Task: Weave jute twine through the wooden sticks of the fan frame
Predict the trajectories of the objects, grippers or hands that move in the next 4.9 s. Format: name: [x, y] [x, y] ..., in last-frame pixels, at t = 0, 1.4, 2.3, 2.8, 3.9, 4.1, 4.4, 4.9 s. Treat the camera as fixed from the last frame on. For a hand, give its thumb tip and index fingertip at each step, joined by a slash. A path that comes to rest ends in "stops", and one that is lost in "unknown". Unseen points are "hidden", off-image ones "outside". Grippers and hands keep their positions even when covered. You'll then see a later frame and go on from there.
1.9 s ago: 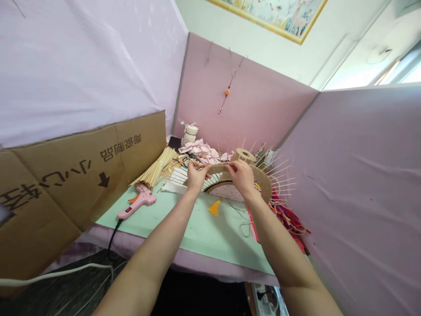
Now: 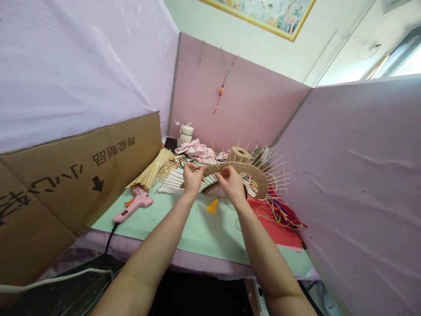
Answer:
semicircular stick fan frame with yellow tassel: [222, 177] [224, 177] [229, 180] [229, 179] [228, 177] [229, 177] [231, 177] [235, 176]
jute twine strand: [215, 172] [221, 162] [237, 165] [243, 162] [232, 146] [242, 164] [245, 171] [243, 173]
left hand: [206, 165]/[193, 166] [220, 167]/[215, 151] [218, 166]/[218, 159] [217, 166]/[218, 159] [219, 163]/[219, 163] [218, 162]/[218, 162] [221, 161]/[220, 162] [224, 162]/[224, 153]
right hand: [216, 173]/[220, 172] [222, 165]/[219, 165] [239, 166]/[239, 162] [248, 161]/[247, 165] [242, 143]/[237, 145] [247, 164]/[247, 169] [250, 171]/[248, 174] [246, 175]/[244, 178]

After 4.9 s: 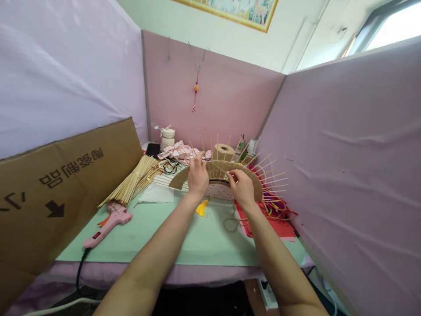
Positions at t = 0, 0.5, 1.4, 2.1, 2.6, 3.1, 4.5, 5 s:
jute twine strand: [225, 172] [230, 167] [231, 162] [231, 161] [218, 138] [247, 168] [222, 162] [224, 163]
left hand: [204, 163]/[203, 153] [208, 161]/[210, 164] [213, 163]/[214, 162] [214, 161]/[213, 163] [213, 161]/[214, 164] [214, 160]/[213, 164] [205, 159]/[203, 152] [215, 164]/[215, 147]
right hand: [229, 174]/[228, 176] [234, 168]/[233, 170] [236, 161]/[235, 166] [236, 159]/[237, 164] [222, 125]/[220, 130] [253, 167]/[252, 172] [228, 165]/[224, 161] [228, 164]/[224, 163]

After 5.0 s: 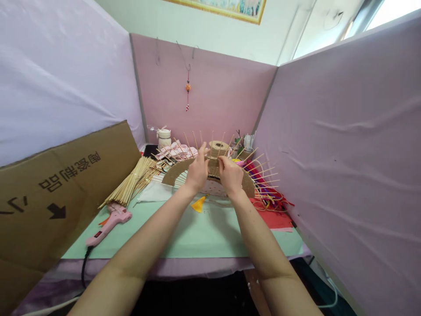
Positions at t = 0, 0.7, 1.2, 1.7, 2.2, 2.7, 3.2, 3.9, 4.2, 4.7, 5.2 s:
jute twine strand: [216, 159] [225, 159] [233, 148] [232, 139] [235, 163] [231, 162] [232, 163] [233, 163] [238, 166] [247, 161] [249, 158]
left hand: [207, 161]/[207, 144] [211, 158]/[215, 153] [212, 156]/[213, 153] [211, 156]/[213, 154] [211, 155]/[213, 153] [210, 158]/[208, 150] [216, 163]/[211, 139] [221, 163]/[228, 147] [221, 158]/[225, 147] [223, 159]/[225, 161] [224, 159]/[225, 161]
right hand: [220, 160]/[218, 159] [227, 158]/[230, 156] [241, 148]/[239, 153] [237, 135]/[234, 139] [239, 164]/[239, 168] [238, 170]/[234, 162] [237, 171]/[233, 162] [238, 171]/[234, 162] [242, 169]/[244, 158] [247, 164]/[254, 155] [251, 157]/[250, 151]

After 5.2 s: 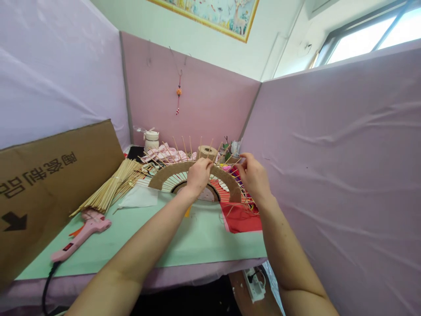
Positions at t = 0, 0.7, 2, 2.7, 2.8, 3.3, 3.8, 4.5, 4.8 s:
semicircular stick fan frame with yellow tassel: [197, 177] [196, 177] [191, 169] [186, 171] stops
jute twine strand: [236, 163] [233, 151] [219, 165] [214, 169] [215, 169] [217, 169] [230, 165] [232, 169] [224, 179]
left hand: [212, 164]/[213, 166] [211, 164]/[213, 167] [200, 154]/[198, 144] [202, 165]/[208, 151] [204, 165]/[210, 149] [206, 163]/[211, 149] stops
right hand: [238, 163]/[237, 157] [238, 147]/[234, 152] [224, 169]/[220, 167] [217, 170]/[214, 170] [218, 170]/[214, 170] [220, 170]/[221, 170] [234, 165]/[231, 168] [234, 171]/[231, 173] [225, 179]/[224, 184]

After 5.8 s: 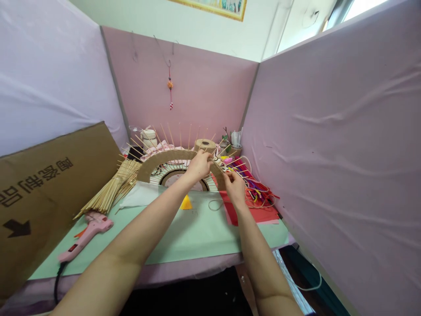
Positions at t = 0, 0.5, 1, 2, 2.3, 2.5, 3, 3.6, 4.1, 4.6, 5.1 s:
jute twine strand: [222, 173] [233, 168] [236, 151] [227, 175] [227, 175] [226, 175] [227, 176] [229, 176] [249, 168] [239, 189] [229, 192]
left hand: [212, 161]/[213, 159] [212, 159]/[212, 161] [212, 159]/[212, 161] [208, 160]/[207, 153] [217, 170]/[225, 161] [216, 164]/[222, 150] [220, 168]/[229, 156] [219, 167]/[225, 147] [218, 167]/[225, 148] [218, 168]/[225, 148] [221, 170]/[226, 157]
right hand: [224, 173]/[224, 178] [236, 167]/[234, 168] [241, 148]/[237, 151] [228, 178]/[223, 177] [228, 179]/[222, 177] [228, 179]/[223, 177] [228, 179]/[223, 178] [230, 178]/[229, 179] [253, 168]/[249, 170] [241, 189]/[239, 193] [228, 193]/[226, 197]

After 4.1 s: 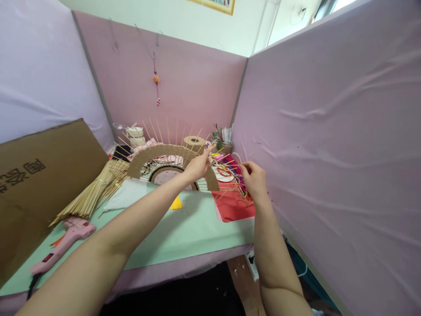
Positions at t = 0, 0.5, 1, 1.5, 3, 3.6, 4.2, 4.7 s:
jute twine strand: [238, 165] [228, 186] [219, 189] [220, 188] [270, 237] [251, 207] [247, 200] [245, 198]
left hand: [207, 165]/[214, 145] [208, 165]/[214, 145] [210, 168]/[216, 154] [216, 170]/[211, 166] [216, 169]/[211, 165] [216, 169]/[211, 165] [208, 167]/[213, 163] [209, 178]/[217, 172]
right hand: [241, 165]/[238, 167] [231, 186]/[229, 190] [218, 190]/[216, 194] [223, 190]/[220, 193] [305, 253]/[306, 240] [223, 188]/[225, 188] [220, 184]/[220, 181] [218, 182]/[215, 178]

